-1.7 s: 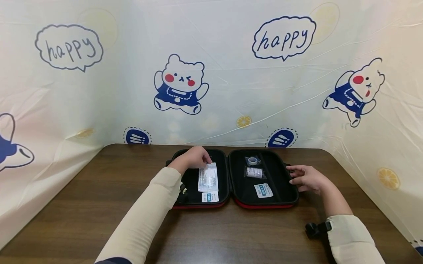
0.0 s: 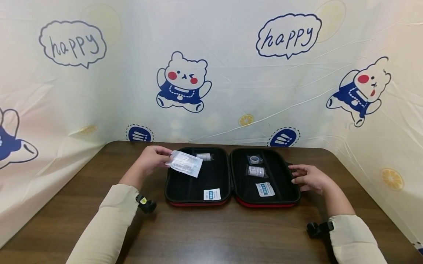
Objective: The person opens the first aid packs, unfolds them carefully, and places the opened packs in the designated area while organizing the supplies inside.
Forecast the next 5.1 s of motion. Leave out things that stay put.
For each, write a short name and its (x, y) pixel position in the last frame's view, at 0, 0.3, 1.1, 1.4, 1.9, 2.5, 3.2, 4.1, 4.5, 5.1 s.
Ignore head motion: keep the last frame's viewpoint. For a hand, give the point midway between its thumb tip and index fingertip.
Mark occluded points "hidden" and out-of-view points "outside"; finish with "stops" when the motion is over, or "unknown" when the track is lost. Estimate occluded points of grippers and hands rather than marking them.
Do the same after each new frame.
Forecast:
large white dressing packet: (184, 164) (176, 165) (180, 168) (184, 168) (189, 171) (194, 171) (199, 171) (204, 173) stops
left hand: (166, 157) (158, 159) (162, 162) (167, 163) (171, 165) (175, 165) (180, 167) (183, 170) stops

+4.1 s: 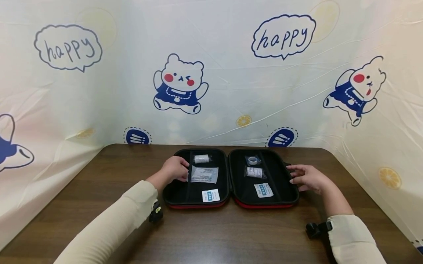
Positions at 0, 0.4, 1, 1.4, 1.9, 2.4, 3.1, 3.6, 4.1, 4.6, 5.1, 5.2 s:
small white and blue wipe sachet: (211, 195) (211, 195) (211, 195) (211, 195) (211, 195) (211, 195) (211, 194) (204, 191) (195, 186) (183, 185) (178, 187) (180, 188)
left hand: (181, 172) (179, 170) (182, 171) (181, 167) (191, 172) (205, 194) (205, 192) (198, 185) (186, 181) (174, 180) (169, 183) (170, 184)

